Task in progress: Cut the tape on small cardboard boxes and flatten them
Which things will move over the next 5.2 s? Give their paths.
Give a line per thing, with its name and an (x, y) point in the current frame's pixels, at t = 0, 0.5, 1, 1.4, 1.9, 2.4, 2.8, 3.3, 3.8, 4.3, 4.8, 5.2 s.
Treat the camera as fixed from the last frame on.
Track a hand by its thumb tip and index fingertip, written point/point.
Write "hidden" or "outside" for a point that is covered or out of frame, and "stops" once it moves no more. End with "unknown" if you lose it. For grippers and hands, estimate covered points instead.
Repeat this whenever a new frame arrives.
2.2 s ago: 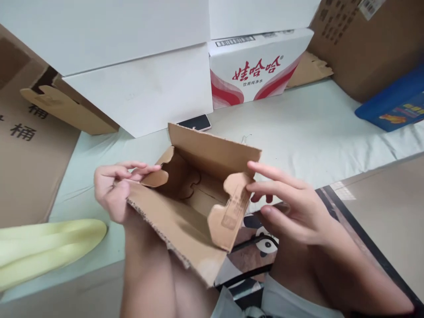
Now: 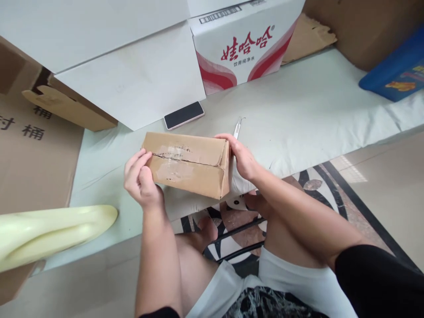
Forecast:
small brown cardboard box: (187, 164) (176, 152) (170, 128) (191, 140) (182, 146) (181, 149) (181, 149) (183, 150) (198, 152) (201, 152) stops
white utility knife: (237, 129) (237, 129) (237, 129) (237, 129) (237, 129) (223, 144) (231, 142) (236, 139) (276, 139) (272, 178) stops
right hand: (230, 144)/(212, 145) (225, 146)/(206, 143) (218, 177)/(201, 152) (233, 168)/(214, 151) (217, 177)/(204, 161) (229, 157)/(228, 154) (234, 145)/(229, 132) (235, 142)/(232, 128) (263, 131)/(258, 132) (235, 174)/(232, 171) (229, 171)/(230, 172) (227, 171)/(229, 174)

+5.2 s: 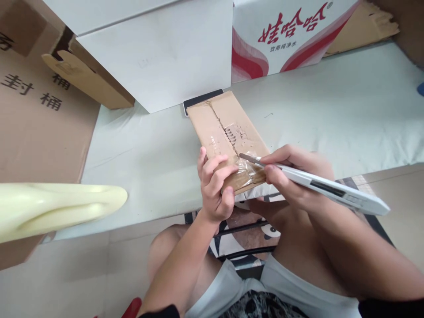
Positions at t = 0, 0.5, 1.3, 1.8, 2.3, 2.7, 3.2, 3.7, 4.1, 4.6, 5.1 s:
white utility knife: (315, 184) (315, 179) (317, 188) (319, 188) (327, 191) (327, 191) (331, 192) (336, 189) (342, 186) (347, 181) (334, 161)
right hand: (262, 167)/(261, 170) (257, 165)/(259, 166) (269, 169)/(268, 175) (269, 173)/(269, 179) (272, 176)/(273, 184) (272, 178)/(274, 185) (272, 178)/(277, 188) (274, 181)/(279, 186) (277, 181)/(284, 186) (289, 179)/(288, 186) (308, 156)/(308, 163)

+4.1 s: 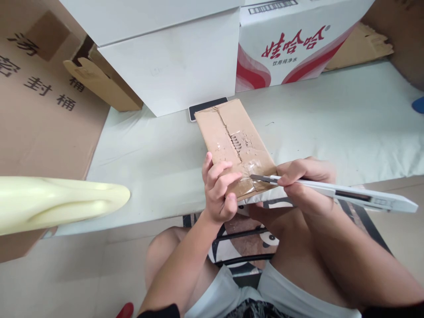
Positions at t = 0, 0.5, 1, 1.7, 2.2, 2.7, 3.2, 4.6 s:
small brown cardboard box: (237, 148) (236, 147) (238, 147) (238, 148) (232, 147) (199, 162) (230, 201) hidden
white utility knife: (335, 192) (338, 187) (328, 169) (289, 161) (278, 156) (267, 150) stops
left hand: (229, 193)/(239, 178) (228, 192)/(240, 178) (226, 188)/(240, 174) (241, 193)/(228, 162) (215, 182)/(202, 153) (137, 154)/(155, 149) (191, 162)/(209, 175) unknown
right hand: (276, 185)/(282, 191) (288, 184)/(287, 191) (306, 164)/(305, 170) (268, 148)/(270, 145) (261, 151)/(263, 139) (270, 153)/(264, 138) (286, 168)/(254, 171) (275, 141)/(271, 140)

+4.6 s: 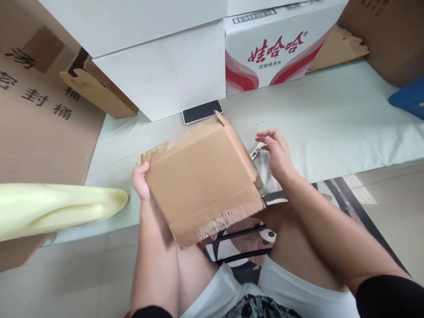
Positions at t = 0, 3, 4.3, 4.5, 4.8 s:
small brown cardboard box: (98, 88) (98, 88) (78, 95) (76, 90) (64, 104)
right hand: (264, 139)/(260, 138) (361, 51)/(369, 54) (100, 111)/(94, 105) (98, 99)/(100, 100) (107, 112)/(108, 115)

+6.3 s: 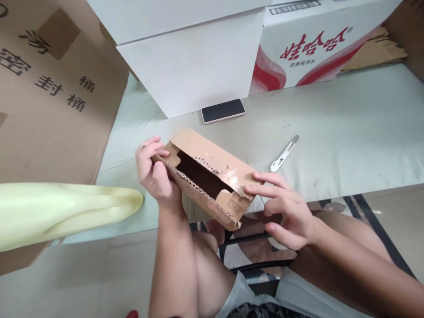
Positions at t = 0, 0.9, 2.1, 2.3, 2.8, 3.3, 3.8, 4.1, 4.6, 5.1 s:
small brown cardboard box: (207, 177) (209, 176) (225, 187) (252, 157) (236, 146) (237, 144) (321, 155) (378, 156) (413, 156) (363, 153)
left hand: (157, 165)/(164, 149) (177, 162)/(188, 147) unknown
right hand: (262, 219)/(261, 218) (254, 179)/(245, 172) (271, 217)/(279, 173) (282, 178)/(282, 154) (271, 170)/(274, 153) (287, 168)/(277, 144) (290, 167)/(277, 155) (290, 167)/(275, 154) (293, 168)/(275, 154) (288, 156)/(283, 144)

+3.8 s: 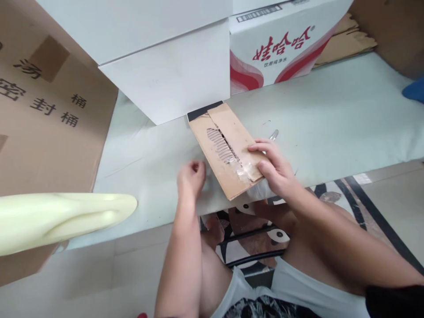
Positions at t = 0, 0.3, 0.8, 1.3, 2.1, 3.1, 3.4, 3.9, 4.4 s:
white utility knife: (274, 136) (274, 136) (274, 136) (269, 146) (308, 118) (339, 178) (337, 186) (333, 192) (335, 190)
left hand: (205, 157)/(205, 169) (222, 184)/(227, 167) (243, 189)/(247, 172) (241, 192)/(244, 176) (241, 191)/(238, 179) (245, 191)/(241, 177) (245, 192)/(244, 176) stops
right hand: (258, 161)/(249, 152) (259, 161)/(248, 151) (261, 162)/(247, 151) (267, 151)/(263, 140) (280, 131)/(279, 126) (258, 166)/(265, 173) (257, 167)/(257, 173) (254, 169)/(255, 177) (253, 170)/(257, 178)

